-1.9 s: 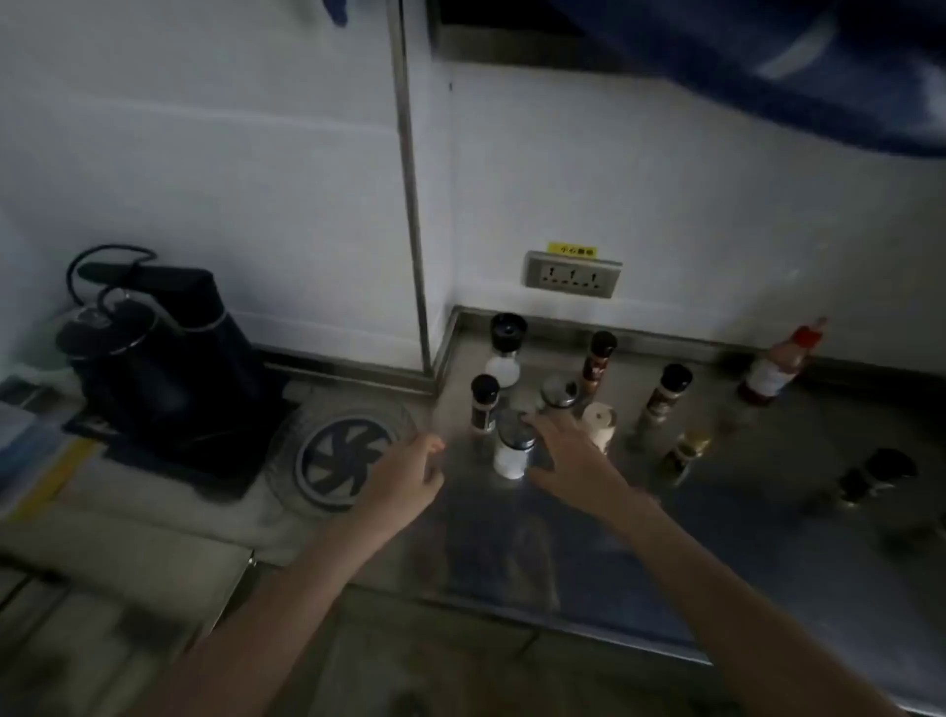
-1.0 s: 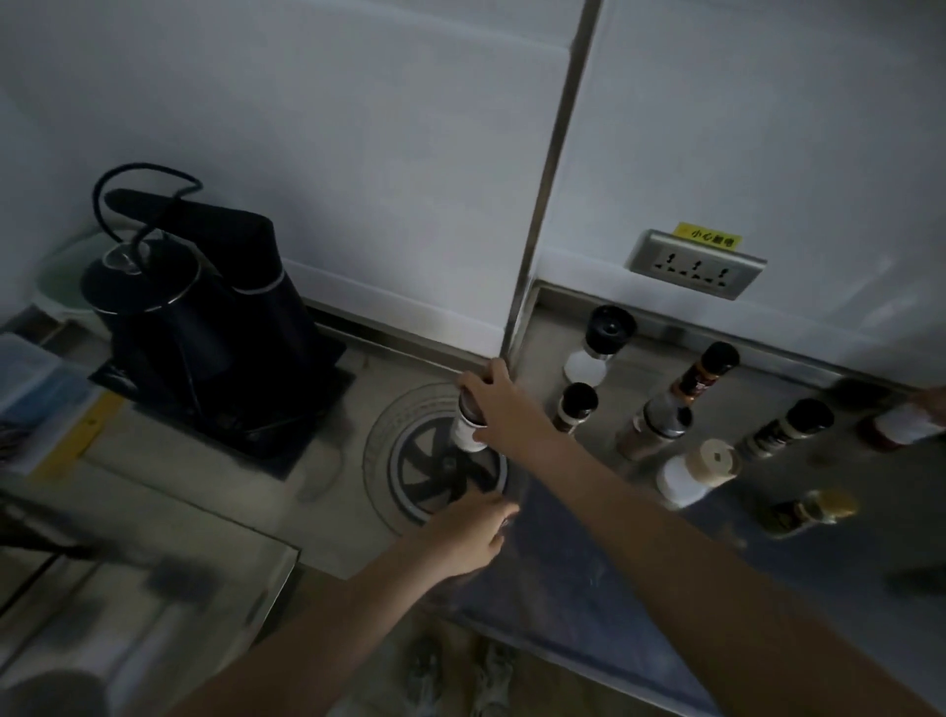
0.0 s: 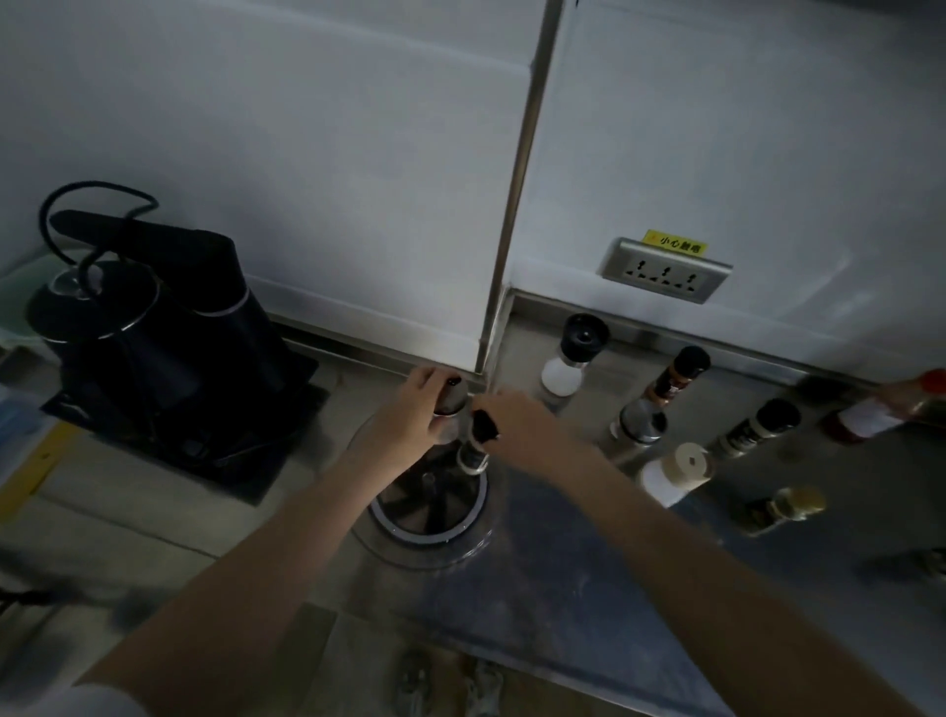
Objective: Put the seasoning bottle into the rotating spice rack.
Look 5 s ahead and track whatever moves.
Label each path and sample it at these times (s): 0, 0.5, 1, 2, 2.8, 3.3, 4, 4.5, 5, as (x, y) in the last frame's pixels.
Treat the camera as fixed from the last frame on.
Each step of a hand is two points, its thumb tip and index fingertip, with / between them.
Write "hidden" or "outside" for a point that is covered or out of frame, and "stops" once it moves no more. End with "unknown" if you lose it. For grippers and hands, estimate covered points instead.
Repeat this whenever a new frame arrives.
black-capped spice jar with dark label: (477, 442) (492, 456) stops
salt grinder with wide black top: (573, 355) (573, 355) (587, 368) (403, 465) (417, 398) stops
metal-lidded shaker with brown contents: (636, 429) (630, 427) (625, 425) (481, 482) (476, 499) (473, 509) stops
white bottle with beige cap: (676, 475) (676, 475) (676, 475) (676, 475) (676, 475) (616, 486) (488, 510) (399, 471) (404, 458)
small oil bottle with yellow cap: (783, 509) (783, 509) (783, 509) (783, 509) (783, 509) (770, 517) (538, 489) (436, 460) (446, 450)
left hand: (457, 422)/(455, 377) (551, 354)/(572, 311) (592, 369)/(603, 333) (411, 480)/(418, 419) (600, 449)/(622, 400) (707, 504)/(716, 459) (499, 512)/(516, 453) (386, 469)/(404, 439) (370, 417)/(372, 412)
right hand: (483, 427)/(476, 413) (599, 406)/(604, 371) (633, 439)/(629, 392) (491, 503)/(488, 445) (654, 441)/(654, 419) (786, 520)/(776, 497) (534, 502)/(523, 480) (443, 441)/(436, 427) (498, 386)/(502, 389)

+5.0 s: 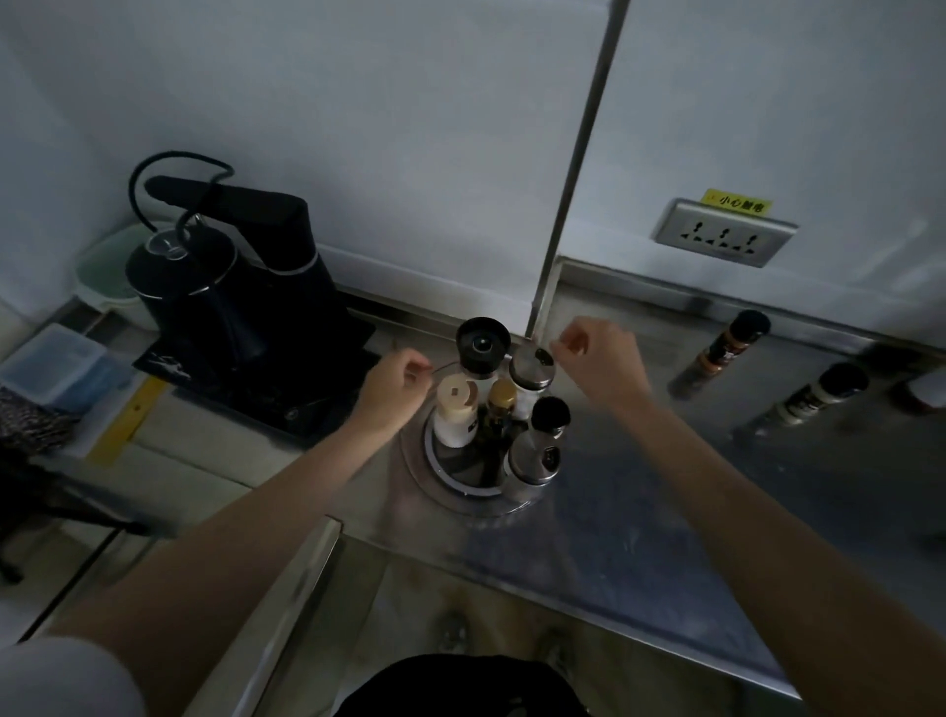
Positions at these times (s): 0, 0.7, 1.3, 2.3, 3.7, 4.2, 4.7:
black-capped spice jar with red label: (732, 343) (732, 343) hidden (442, 443) hidden hidden (435, 428)
black-capped spice jar with pale label: (820, 393) (820, 393) (825, 395) (489, 403) hidden hidden hidden
black-capped spice jar with brown label: outside outside outside outside outside outside (849, 460)
black-capped spice jar with brown label: outside outside outside hidden hidden outside (915, 421)
left hand: (431, 372)/(432, 368) (561, 309)/(562, 295) (755, 357)/(789, 307) (450, 442)/(467, 425) outside outside (916, 494)/(891, 453)
right hand: (556, 341)/(559, 346) (623, 360)/(613, 368) (840, 411)/(830, 370) (476, 389)/(470, 351) outside outside (906, 435)/(920, 409)

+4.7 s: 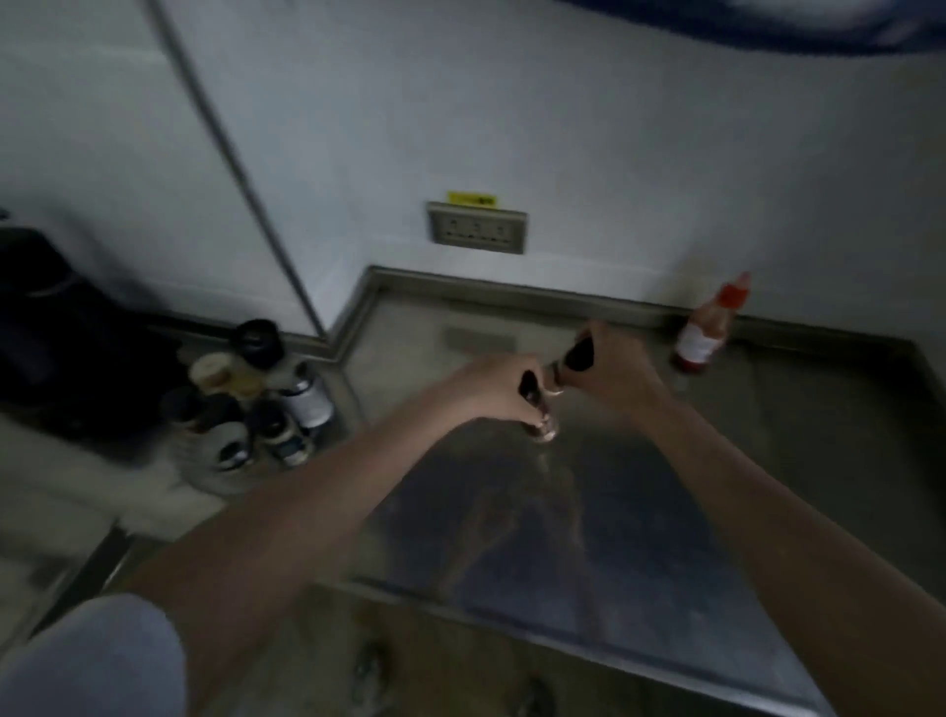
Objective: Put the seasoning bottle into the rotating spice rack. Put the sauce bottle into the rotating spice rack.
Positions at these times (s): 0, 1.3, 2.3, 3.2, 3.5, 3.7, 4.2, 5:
black-capped spice jar with brown label: (537, 407) (211, 452) stops
black-capped spice jar with brown label: (569, 364) (196, 308) (172, 378) (172, 378) (172, 378) (172, 378) (172, 378) (122, 377)
red-capped sauce squeeze bottle: (708, 328) (708, 328) (708, 328) (708, 328) (703, 337) (627, 327) (353, 359) (222, 283)
left hand: (544, 422)/(541, 392) (180, 441)/(207, 410) (155, 343)/(171, 341) (602, 381)/(605, 330) (594, 365)/(590, 317) (594, 358)/(576, 302) (329, 363)/(328, 335) (174, 377)/(188, 362)
right hand: (556, 376)/(577, 353) (176, 301)/(213, 284) (151, 343)/(170, 334) (701, 332)/(700, 288) (706, 319)/(724, 288) (629, 303)/(646, 284) (307, 313)/(341, 311) (161, 238)/(187, 229)

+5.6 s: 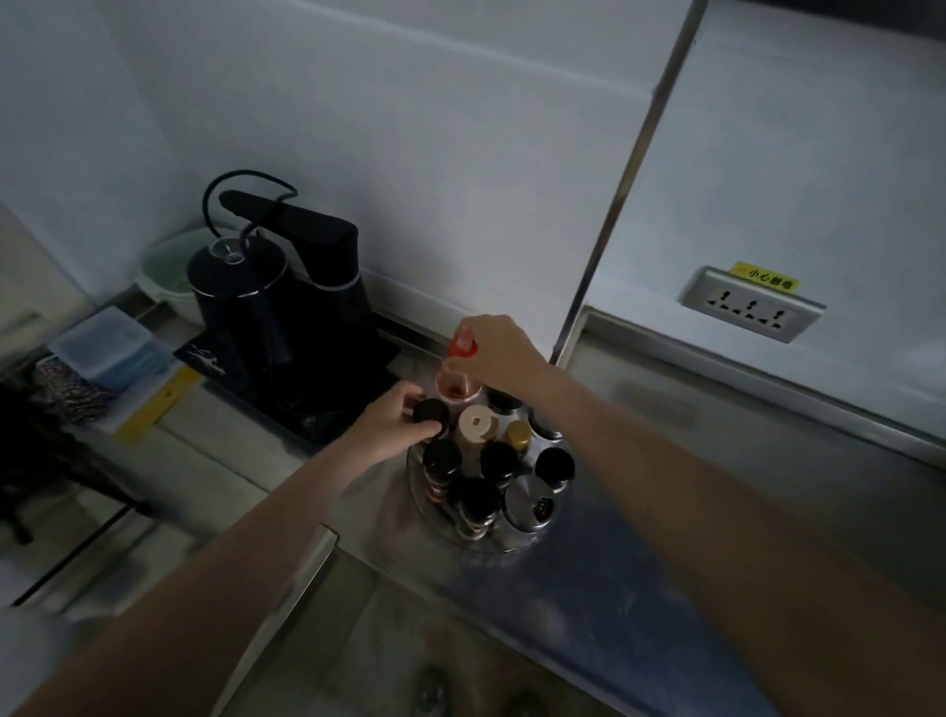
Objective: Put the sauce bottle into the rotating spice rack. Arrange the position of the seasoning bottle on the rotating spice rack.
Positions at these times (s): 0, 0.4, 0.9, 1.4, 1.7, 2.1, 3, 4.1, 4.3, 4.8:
clear round rotating spice rack: (485, 503) (483, 501) (578, 524) (589, 527) (589, 526) (591, 530) stops
black-capped spice jar with dark label: (554, 470) (554, 470) (554, 470) (554, 470) (554, 470) (554, 470) (554, 470) (554, 470) (691, 463) (745, 458)
salt grinder with wide black top: (504, 401) (504, 401) (504, 401) (504, 401) (504, 401) (504, 401) (601, 408) (621, 413) stops
metal-lidded shaker with brown contents: (526, 510) (526, 510) (526, 510) (526, 510) (526, 510) (526, 510) (526, 510) (526, 510) (680, 511) (680, 515)
black-capped spice jar with brown label: (430, 418) (554, 503) stops
red-capped sauce squeeze bottle: (460, 377) (471, 371) (563, 388) (566, 397) (564, 399) (559, 413) (570, 428) stops
left hand: (439, 428)/(425, 400) (446, 396)/(465, 419) (535, 433)/(553, 457) (535, 439)/(548, 452) (525, 449)/(528, 454) (535, 450)/(534, 442) (567, 462)/(577, 421) (670, 461)/(681, 441) (692, 502)/(686, 466) (691, 536)/(699, 488)
right hand: (442, 359)/(460, 351) (454, 350)/(473, 340) (544, 360)/(565, 364) (556, 375)/(562, 353) (552, 368)/(561, 352) (550, 379)/(559, 364) (593, 429)/(578, 379) (703, 461)/(704, 442) (672, 472)/(699, 487) (743, 437)/(757, 440)

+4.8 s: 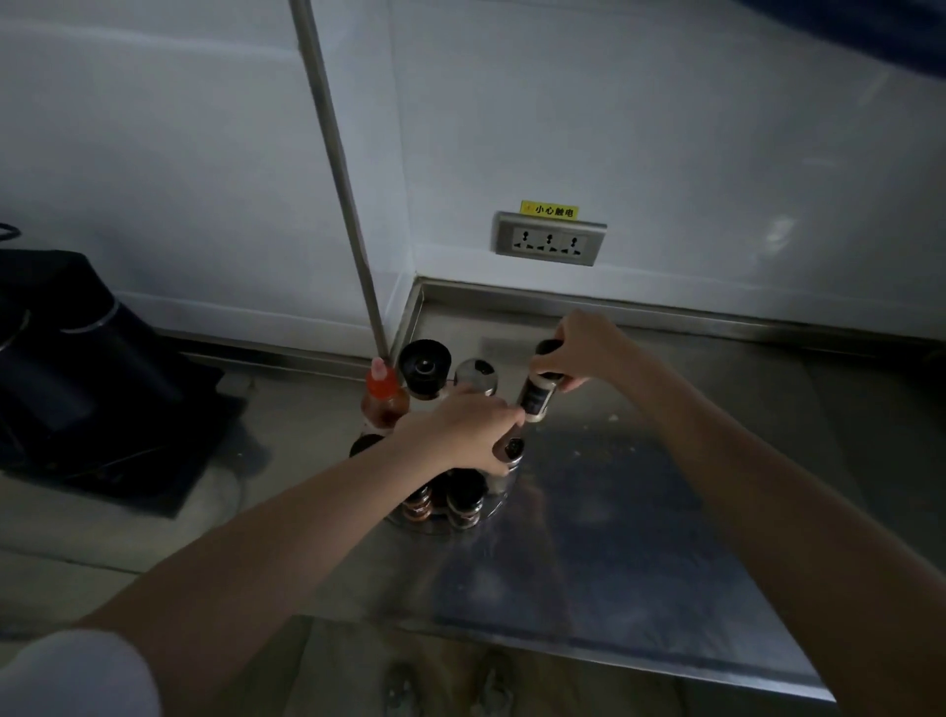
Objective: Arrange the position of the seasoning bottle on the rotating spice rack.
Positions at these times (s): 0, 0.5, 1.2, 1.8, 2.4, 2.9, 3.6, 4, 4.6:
black-capped spice jar with dark label: (541, 381) (546, 412) (500, 440) (472, 454) (489, 448) (503, 444) stops
metal-lidded shaker with brown contents: (504, 451) (512, 418) (483, 413) stops
white bottle with beige cap: (414, 429) (414, 429) (414, 429) (414, 429) (414, 429) (431, 446) (445, 425) (435, 426) (435, 426)
small oil bottle with yellow cap: (440, 411) (440, 411) (440, 411) (440, 411) (442, 410) (446, 360) (486, 363) (470, 349) (405, 442)
black-capped spice jar with red label: (417, 501) (417, 501) (417, 501) (441, 495) (432, 496) stops
black-capped spice jar with brown label: (367, 449) (367, 449) (367, 449) (377, 469) (387, 490) (388, 498) (388, 498) (388, 498) (380, 478)
left hand: (511, 467)/(516, 421) (504, 428)/(517, 391) (435, 422)/(457, 421) (432, 506)/(450, 461) (401, 486)/(398, 439) (424, 457)/(436, 421) (433, 423)/(462, 395) (406, 432)/(408, 432) (389, 484)/(395, 445)
right hand: (532, 364)/(550, 363) (545, 398)/(554, 395) (497, 451)/(498, 414) (464, 475)/(466, 423) (438, 404)/(435, 395) (441, 339)/(447, 317) (485, 345)/(487, 322) (473, 332)/(472, 308) (397, 435)/(387, 432)

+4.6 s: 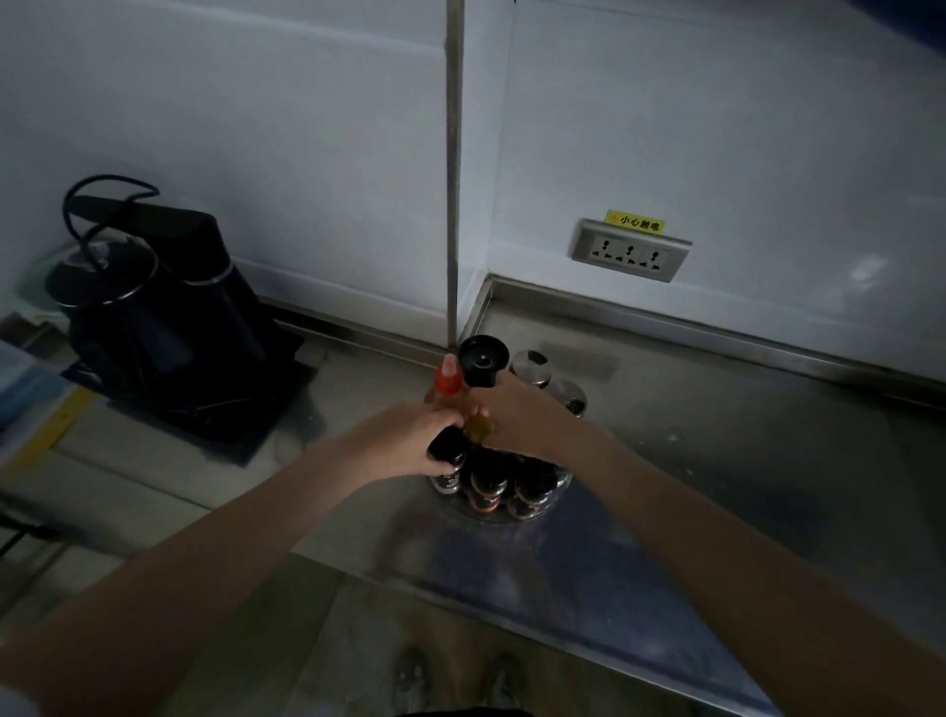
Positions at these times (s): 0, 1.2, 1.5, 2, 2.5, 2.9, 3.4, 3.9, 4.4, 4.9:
black-capped spice jar with dark label: (571, 443) (571, 443) (565, 453) (554, 470) (543, 488) (540, 488) (538, 487) stops
white bottle with beige cap: (513, 414) (513, 414) (513, 414) (513, 414) (513, 414) (513, 414) (513, 414) (513, 431) stops
black-capped spice jar with red label: (488, 480) (450, 469) (451, 469) (444, 467) hidden hidden hidden (435, 451) stops
black-capped spice jar with pale label: hidden hidden hidden hidden (515, 463) (505, 489) (493, 491) stops
black-capped spice jar with brown label: (532, 488) (510, 498) (506, 495) (476, 487) (478, 482) (471, 473) (465, 472) stops
black-capped spice jar with brown label: (446, 458) (435, 430) (435, 425) (435, 415) (435, 405) (435, 405) (435, 405) (448, 406) hidden hidden
left hand: (454, 465)/(462, 429) (433, 461)/(455, 411) (450, 475)/(460, 436) (445, 482)/(463, 434) (482, 495)/(488, 459) (480, 507)/(492, 449) (497, 505)/(502, 464) (468, 414)/(473, 386) (485, 418)/(494, 389) (486, 412)/(492, 388)
right hand: (471, 418)/(460, 415) (482, 461)/(477, 426) (505, 494)/(491, 458) (468, 489)/(461, 443) (512, 462)/(517, 421) (512, 489)/(517, 453) (547, 488)/(531, 446) (512, 424)/(515, 400) (504, 426)/(511, 402) (499, 429)/(507, 418)

